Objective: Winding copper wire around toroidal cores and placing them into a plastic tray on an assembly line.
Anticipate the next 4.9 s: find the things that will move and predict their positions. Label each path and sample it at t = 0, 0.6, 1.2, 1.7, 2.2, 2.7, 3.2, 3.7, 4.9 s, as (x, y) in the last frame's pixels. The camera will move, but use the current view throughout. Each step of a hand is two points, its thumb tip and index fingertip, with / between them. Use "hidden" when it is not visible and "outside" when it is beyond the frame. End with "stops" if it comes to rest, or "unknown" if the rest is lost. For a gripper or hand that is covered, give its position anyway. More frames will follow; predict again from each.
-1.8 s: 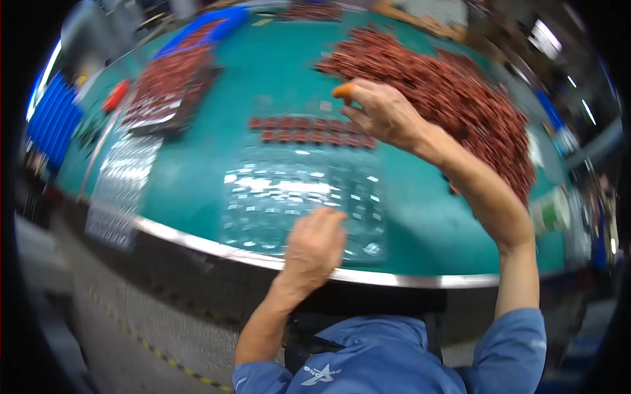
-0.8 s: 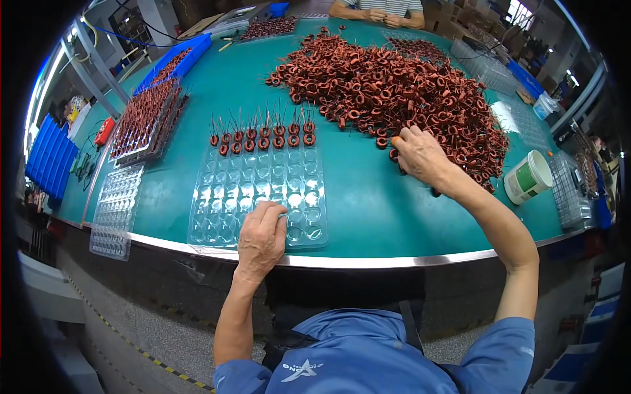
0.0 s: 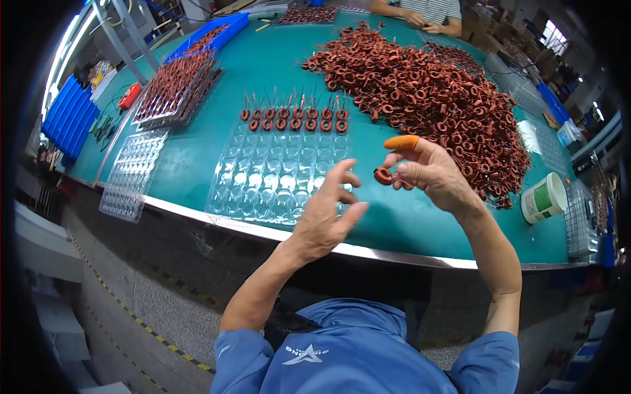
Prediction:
copper-wound toroidal coil: (383, 176) (364, 205) (369, 204) (370, 204) (362, 201) (365, 204) (366, 209) (361, 216) (360, 229)
left hand: (362, 205)/(351, 165) (357, 200)/(367, 199) (384, 217)/(384, 189) (383, 210)/(382, 194) (374, 199)/(375, 196) (376, 212)/(379, 192) (375, 217)/(376, 198) (370, 217)/(374, 211) (369, 229)/(370, 227)
right hand: (399, 169)/(389, 147) (366, 200)/(365, 189) (384, 192)/(382, 188) (395, 201)/(396, 196) (396, 194)/(383, 197) (388, 205)/(386, 199) (412, 190)/(392, 201) (396, 191)/(385, 203) (383, 221)/(382, 227)

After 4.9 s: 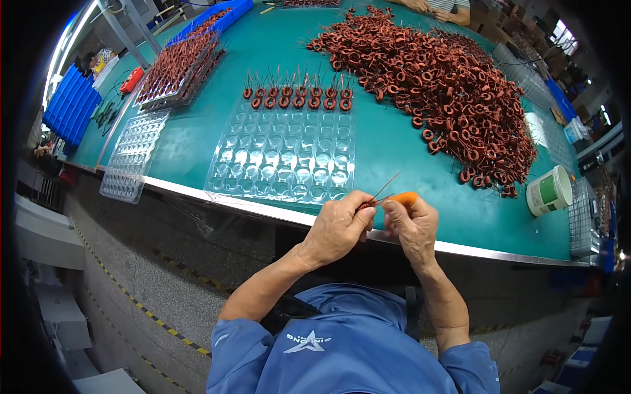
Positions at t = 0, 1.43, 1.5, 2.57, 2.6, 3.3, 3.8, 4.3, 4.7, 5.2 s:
copper-wound toroidal coil: (364, 208) (359, 209) (359, 210) (338, 200) (337, 200) (247, 104) stops
copper-wound toroidal coil: hidden hidden hidden hidden hidden hidden hidden hidden (424, 146) (394, 168)
left hand: (372, 208)/(374, 207) (364, 210)/(366, 195) (363, 209)/(365, 190) (345, 201)/(340, 192) (343, 200)/(338, 190) (279, 165)/(274, 153) (266, 164)/(266, 157) (274, 166)/(275, 160) (341, 169)/(338, 146) (385, 166)/(396, 158)
right hand: (388, 201)/(386, 207) (384, 200)/(383, 198) (399, 195)/(392, 191) (353, 189)/(359, 172) (351, 189)/(357, 171) (243, 90)/(246, 85) (382, 90)/(387, 84) (428, 158)/(426, 157) (427, 132)/(424, 125) (414, 137)/(405, 129)

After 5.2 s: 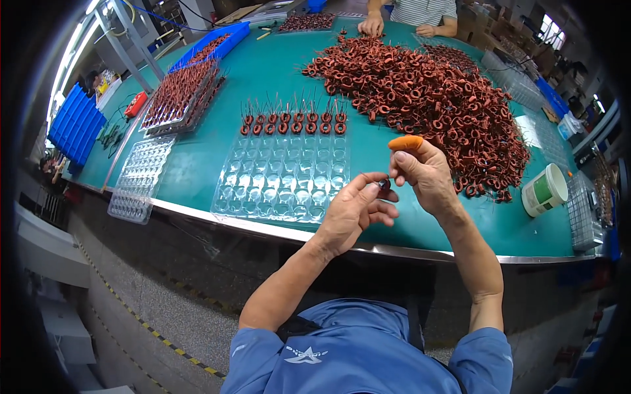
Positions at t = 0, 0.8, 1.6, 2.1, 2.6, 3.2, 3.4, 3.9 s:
copper-wound toroidal coil: (384, 185) (389, 174) (367, 171) (352, 169) (360, 177) (385, 184) (391, 178) (391, 146)
left hand: (375, 184)/(386, 176) (392, 185)/(390, 162) (390, 160)/(391, 159) (364, 172)/(365, 157) (367, 175)/(370, 177) (386, 171)/(378, 196) (394, 194)/(386, 183) (388, 159)/(384, 150)
right hand: (400, 154)/(391, 147) (403, 158)/(399, 162) (431, 152)/(419, 148) (385, 177)/(379, 171) (395, 157)/(385, 158) (424, 152)/(409, 149) (423, 152)/(412, 150) (434, 140)/(416, 150)

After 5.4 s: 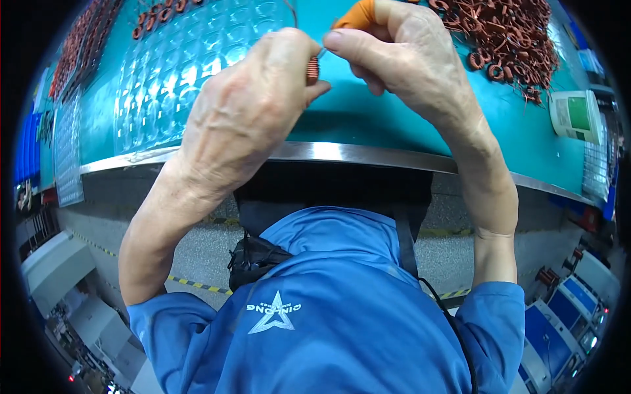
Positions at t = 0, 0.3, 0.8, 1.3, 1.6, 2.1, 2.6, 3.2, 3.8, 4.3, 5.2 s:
copper-wound toroidal coil: (312, 70) (301, 22) (261, 63) (310, 58) (346, 55) (341, 35) stops
left hand: (316, 88)/(311, 52) (304, 33)/(317, 6) (258, 63)/(275, 40) (327, 65)/(316, 42) (224, 174)/(228, 166) (253, 224)/(259, 232) (252, 225)/(244, 217) (224, 231)/(224, 225) (235, 240)/(234, 230) (232, 241)/(232, 231) (266, 277)/(285, 266)
right hand: (339, 34)/(342, 46) outside/(348, 12) (318, 20)/(319, 47) (340, 10)/(326, 34) (352, 28)/(355, 28) (394, 231)/(404, 211) (397, 236)/(399, 205) (399, 249)/(395, 208) (303, 240)/(293, 228) (284, 244)/(275, 234) (289, 222)/(289, 219)

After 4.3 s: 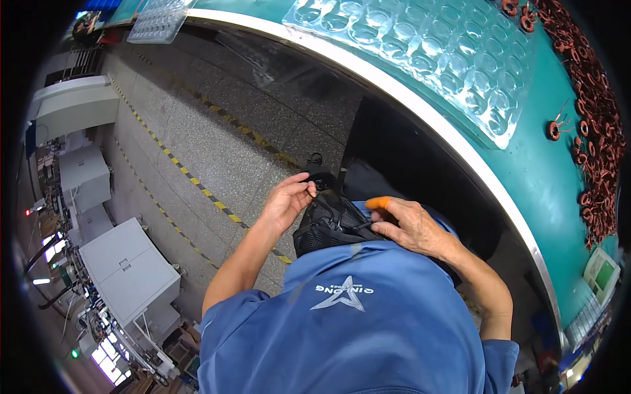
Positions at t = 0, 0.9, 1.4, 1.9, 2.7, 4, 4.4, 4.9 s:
copper-wound toroidal coil: (553, 130) (553, 130) (553, 130) (553, 130) (553, 130) (552, 156) (524, 182) (524, 160)
left hand: (304, 183)/(307, 173) (303, 233)/(325, 233) (316, 253)/(316, 238) (310, 244)/(311, 224) (310, 258)/(304, 227) (505, 180)/(511, 123) (526, 182)/(532, 154) (515, 170)/(521, 134)
right hand: (376, 225)/(372, 210) (388, 207)/(385, 203) (356, 241)/(338, 222) (363, 239)/(351, 219) (364, 229)/(360, 216) (565, 160)/(572, 146) (557, 200)/(579, 177) (534, 165)/(541, 151)

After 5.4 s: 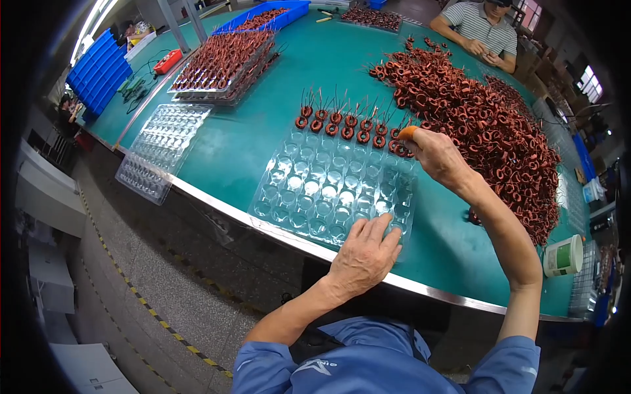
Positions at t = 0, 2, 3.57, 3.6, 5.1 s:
copper-wound toroidal coil: hidden (431, 256) (429, 239) (427, 239) (409, 230)
left hand: (397, 249)/(397, 229) (432, 236)/(439, 260) (426, 241)/(430, 227) (425, 240)/(428, 226) (402, 220)/(415, 205)
right hand: (411, 144)/(407, 135) (442, 266)/(449, 253) (444, 253)/(456, 244) (444, 251)/(455, 240) (431, 231)/(416, 220)

